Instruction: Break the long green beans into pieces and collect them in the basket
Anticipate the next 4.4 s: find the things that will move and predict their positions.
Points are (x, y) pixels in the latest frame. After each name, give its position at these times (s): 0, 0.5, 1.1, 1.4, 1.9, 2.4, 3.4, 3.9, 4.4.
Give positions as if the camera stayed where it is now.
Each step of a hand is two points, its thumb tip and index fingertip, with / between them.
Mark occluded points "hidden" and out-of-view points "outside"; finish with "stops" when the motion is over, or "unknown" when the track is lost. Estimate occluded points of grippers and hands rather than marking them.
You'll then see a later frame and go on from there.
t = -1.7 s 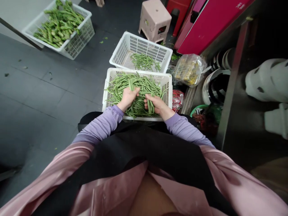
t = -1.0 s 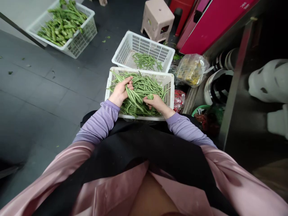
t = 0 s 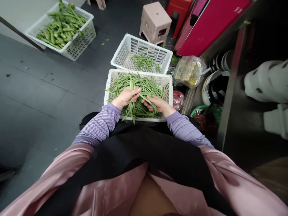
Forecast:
bunch of long green beans: (132, 96) (135, 93) (132, 95) (133, 97) (132, 97) (139, 100) (123, 90) (122, 89) hidden
handful of green bean pieces: (153, 106) (157, 99) (152, 104) (152, 105) (155, 105) (150, 106) (155, 104) (146, 113) (150, 107)
left hand: (145, 89)/(139, 92) (148, 91)/(142, 93) (143, 88)/(139, 93) (142, 85)/(139, 93) (142, 88)/(137, 94) (149, 100)/(144, 104) (117, 70)/(120, 79) (116, 68)/(123, 77) unknown
right hand: (143, 96)/(147, 101) (154, 85)/(156, 93) (146, 90)/(149, 97) (144, 92)/(148, 99) (145, 93)/(149, 98) (142, 94)/(144, 99) (145, 99)/(149, 99) (135, 107)/(140, 108) (144, 98)/(148, 101)

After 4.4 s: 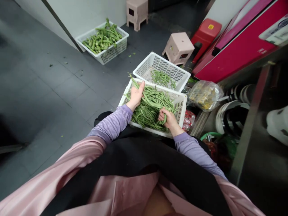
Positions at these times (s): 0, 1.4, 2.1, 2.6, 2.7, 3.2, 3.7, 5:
bunch of long green beans: hidden (144, 99) (149, 100) (154, 107) (154, 108) (150, 106) (147, 100) (147, 99)
right hand: (160, 109)/(162, 112) (158, 111)/(157, 112) (160, 103)/(159, 108) (163, 103)/(165, 107) (163, 103)/(162, 107) (157, 109)/(160, 110) (160, 95)/(163, 96) (171, 101)/(171, 102)

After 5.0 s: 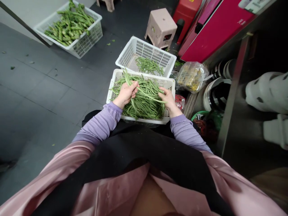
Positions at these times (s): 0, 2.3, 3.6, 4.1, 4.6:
bunch of long green beans: (133, 90) (130, 142) (125, 108) (141, 103) (135, 99)
right hand: (158, 89)/(158, 90) (130, 143)/(134, 141) (140, 114)/(146, 116) (149, 105)/(151, 109) (146, 107)/(149, 114)

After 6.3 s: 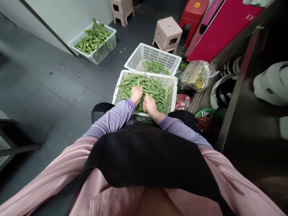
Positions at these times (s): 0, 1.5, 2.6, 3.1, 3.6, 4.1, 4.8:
handful of green bean pieces: hidden (154, 101) (152, 107) (166, 95) (164, 95) (158, 98) (161, 94)
left hand: (144, 86)/(143, 91) (144, 79)/(142, 86) (149, 103)/(148, 107) (140, 101)/(141, 102) (141, 102)/(143, 103) (145, 78)/(142, 76) (152, 100)/(150, 103)

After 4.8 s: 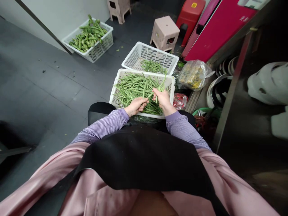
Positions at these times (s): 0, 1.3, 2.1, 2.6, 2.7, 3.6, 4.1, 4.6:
handful of green bean pieces: (158, 94) (154, 103) (149, 102) (152, 102) (151, 101) (153, 103) (156, 97) (151, 104)
single long green bean: (144, 92) (130, 79) (139, 85) (145, 97) (146, 96) hidden hidden hidden
left hand: (150, 100)/(147, 103) (138, 88)/(138, 91) (147, 94)/(141, 94) (148, 102)/(147, 101) (148, 103)/(146, 102) (141, 81)/(139, 92) (144, 89)/(140, 94) (143, 87)/(139, 89)
right hand: (151, 87)/(155, 90) (146, 96)/(152, 101) (142, 92)/(144, 99) (145, 92)/(149, 94) (146, 90)/(150, 94) (145, 94)/(148, 96) (155, 86)/(157, 90) (143, 97)/(145, 99)

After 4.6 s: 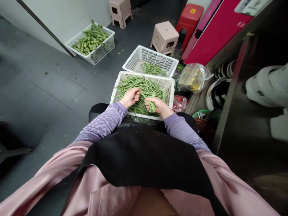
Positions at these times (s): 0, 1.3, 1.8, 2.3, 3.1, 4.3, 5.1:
bunch of long green beans: hidden hidden hidden (166, 92) (161, 78) (127, 83) (129, 84)
left hand: (143, 89)/(140, 91) (139, 108)/(142, 105) (141, 112)/(144, 111) (143, 110)/(145, 111) (144, 94)/(145, 85) (135, 81)/(132, 85) (138, 83)/(135, 87)

